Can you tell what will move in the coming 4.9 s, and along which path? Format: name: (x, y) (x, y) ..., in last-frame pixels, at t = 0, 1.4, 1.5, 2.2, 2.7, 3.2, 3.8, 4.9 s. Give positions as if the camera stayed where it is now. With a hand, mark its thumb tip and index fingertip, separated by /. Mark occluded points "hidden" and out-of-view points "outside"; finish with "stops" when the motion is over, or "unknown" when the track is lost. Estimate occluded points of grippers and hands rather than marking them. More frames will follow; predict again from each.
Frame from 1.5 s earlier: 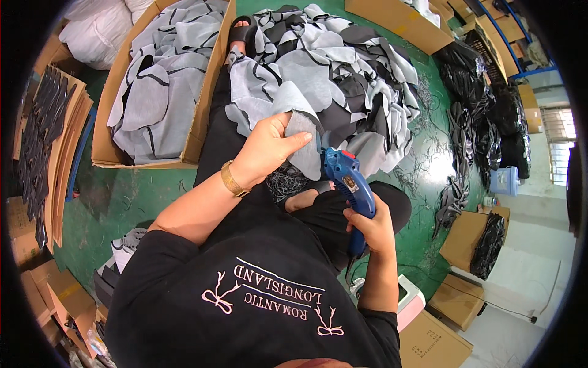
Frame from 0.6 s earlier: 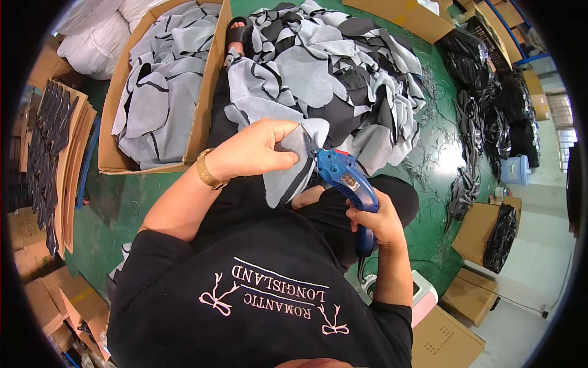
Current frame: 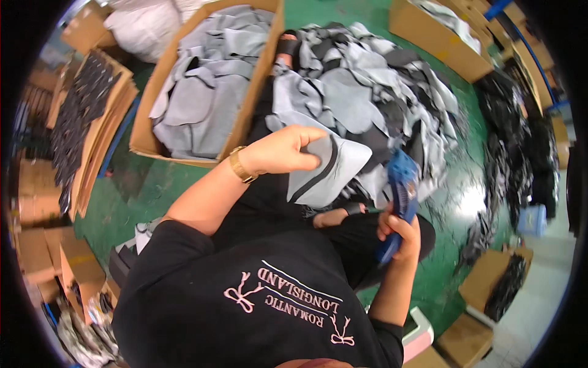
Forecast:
blue electric scissors: (403, 189) (384, 164) (381, 164) (390, 165) (371, 203) (373, 206) (377, 206) (373, 163)
gray fabric piece with black trim: (326, 166) (200, 95) stops
gray fabric piece with black trim: (294, 99) (354, 171) (351, 170) (333, 144) (324, 129) (327, 135) (330, 140) (333, 160)
left hand: (314, 159)/(330, 149) (352, 156)/(368, 165) (359, 183)/(367, 184) (346, 153)/(349, 147) (343, 146)/(344, 134) (345, 151)/(348, 146) (347, 158)/(349, 153) (347, 158)/(347, 145)
right hand: (393, 220)/(389, 208) (367, 198)/(378, 183) (368, 197)/(380, 184) (375, 197)/(385, 185) (359, 233)/(367, 220) (360, 235)/(369, 224) (364, 234)/(371, 222) (361, 195)/(371, 185)

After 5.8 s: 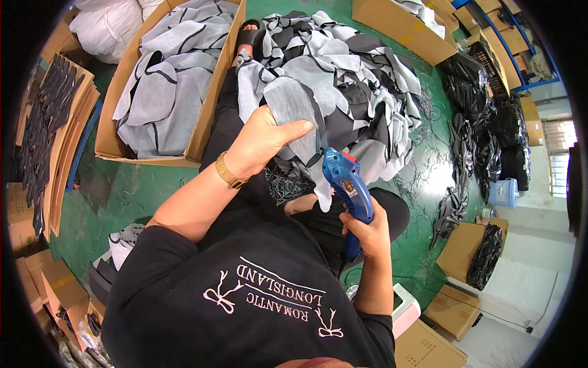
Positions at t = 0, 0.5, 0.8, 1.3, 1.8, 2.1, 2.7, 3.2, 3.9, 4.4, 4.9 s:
blue electric scissors: (348, 185) (350, 184) (351, 174) (350, 179) (348, 183) (348, 181) (360, 131) (363, 162) (347, 192) (373, 168) (351, 187)
gray fabric piece with black trim: (297, 120) (301, 128) (303, 133) (302, 134) (303, 136) (304, 132) (318, 149) (305, 154) (304, 154) (309, 150) (309, 138)
left hand: (311, 125)/(312, 114) (310, 136)/(314, 122) (312, 137)/(316, 128) (308, 121)/(311, 111) (310, 129)/(316, 115) (311, 137)/(316, 120) (320, 165)/(326, 150) (320, 137)/(324, 126) (319, 141)/(328, 120) (319, 125)/(329, 120) (313, 126)/(317, 120)
right hand: (342, 217)/(347, 199) (344, 215)/(349, 199) (341, 208)/(347, 193) (341, 211)/(347, 197) (340, 214)/(345, 197) (341, 212)/(347, 196) (341, 167)/(353, 156) (353, 193)/(350, 181) (340, 227)/(338, 216) (359, 201)/(357, 192) (345, 216)/(353, 205)

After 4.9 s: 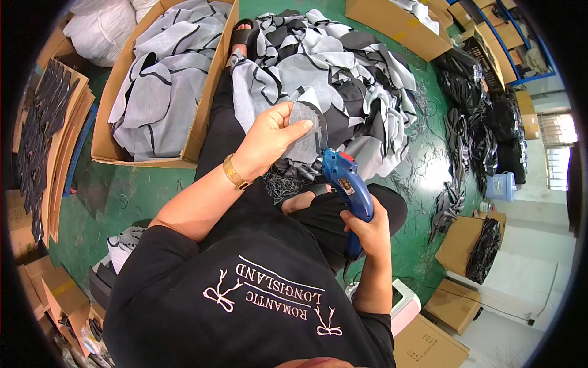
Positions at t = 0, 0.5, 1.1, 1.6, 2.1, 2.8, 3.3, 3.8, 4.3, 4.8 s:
blue electric scissors: (348, 184) (350, 182) (350, 185) (357, 140) (352, 144) (359, 175) (349, 181) (356, 184) (366, 163) (343, 134)
gray fabric piece with black trim: (305, 136) (306, 142) (300, 154) (314, 160) (317, 158) (296, 124) (298, 123) (301, 128) (311, 144) (313, 153)
left hand: (308, 124)/(312, 118) (312, 137)/(307, 133) (302, 153)/(305, 149) (314, 169)/(321, 161) (301, 124)/(323, 131) (307, 117)/(311, 117) (314, 131)/(318, 124) (309, 140)/(316, 131) (309, 160)/(320, 152) (329, 150)/(335, 140)
right hand: (343, 213)/(350, 201) (345, 215)/(348, 201) (348, 217)/(350, 204) (340, 177)/(347, 165) (337, 182)/(344, 168) (350, 206)/(354, 192) (342, 216)/(345, 201) (351, 219)/(354, 204) (356, 201)/(357, 188) (331, 171)/(341, 159)

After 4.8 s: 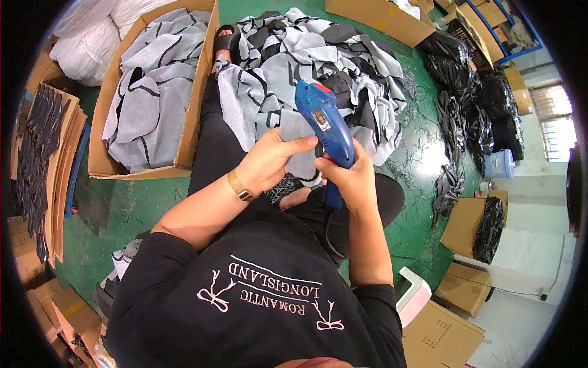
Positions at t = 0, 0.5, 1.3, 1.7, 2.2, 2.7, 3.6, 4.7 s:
blue electric scissors: (327, 124) (345, 188) (353, 127) (337, 133) (343, 176) (341, 172) (341, 174) (355, 140)
gray fabric piece with black trim: (300, 145) (300, 139) (313, 136) (301, 152) (294, 130) (293, 134) (291, 162) (144, 83)
left hand: (313, 140)/(320, 130) (302, 126)/(311, 120) (319, 156)/(327, 144) (305, 134)/(314, 135) (297, 126)/(302, 120) (298, 131)/(302, 125) (288, 159)/(293, 148) (220, 104)/(210, 104)
right hand: (319, 161)/(329, 148) (345, 221)/(340, 210) (339, 165)/(345, 154) (329, 168)/(336, 156) (341, 207)/(346, 194) (339, 203)/(342, 190) (341, 206)/(341, 192) (352, 167)/(349, 161)

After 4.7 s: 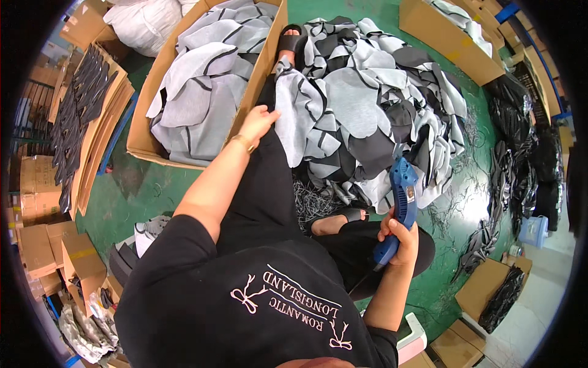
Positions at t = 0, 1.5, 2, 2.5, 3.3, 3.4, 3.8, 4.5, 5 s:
blue electric scissors: (404, 193) (376, 182) (393, 202) (368, 221) (378, 221) (378, 221) (391, 206) (391, 209) (375, 225)
gray fabric piece with black trim: (297, 110) (326, 178) (318, 154) (313, 149) (320, 151) (320, 151) (335, 168) (329, 175) (325, 174)
left hand: (275, 111)/(265, 107) (347, 179)/(357, 177) (344, 162)/(348, 162) (343, 159)/(344, 165) (343, 173)/(340, 180) (340, 175)/(332, 182) (337, 189)/(338, 187) (346, 160)/(351, 152) (343, 165)/(348, 151)
right hand: (393, 222)/(392, 212) (355, 214)/(373, 201) (373, 232)/(382, 220) (355, 249)/(364, 236) (363, 253)/(371, 240) (364, 254)/(371, 241) (372, 239)/(377, 226) (371, 240)/(378, 227) (360, 256)/(369, 242)

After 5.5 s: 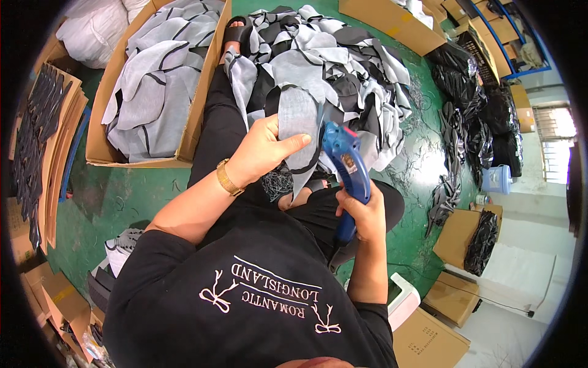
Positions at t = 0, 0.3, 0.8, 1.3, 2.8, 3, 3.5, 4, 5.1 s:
blue electric scissors: (347, 162) (352, 119) (356, 168) (343, 183) (346, 171) (346, 170) (349, 172) (351, 175) (337, 192)
gray fabric piece with black trim: (300, 129) (311, 143) (300, 136) (301, 147) (298, 128) (298, 129) (297, 130) (298, 141) (296, 148)
left hand: (308, 140)/(311, 128) (318, 158)/(323, 145) (308, 120)/(314, 112) (312, 129)/(319, 120) (308, 122)/(308, 111) (307, 125)/(308, 113) (300, 137)/(307, 121) (288, 154)/(304, 139) (307, 128)/(313, 115)
right hand: (339, 196)/(342, 184) (333, 158)/(345, 148) (348, 199)/(344, 188) (338, 215)/(335, 206) (339, 203)/(345, 191) (338, 203)/(344, 192) (344, 206)/(347, 191) (349, 209)/(350, 191) (332, 225)/(329, 214)

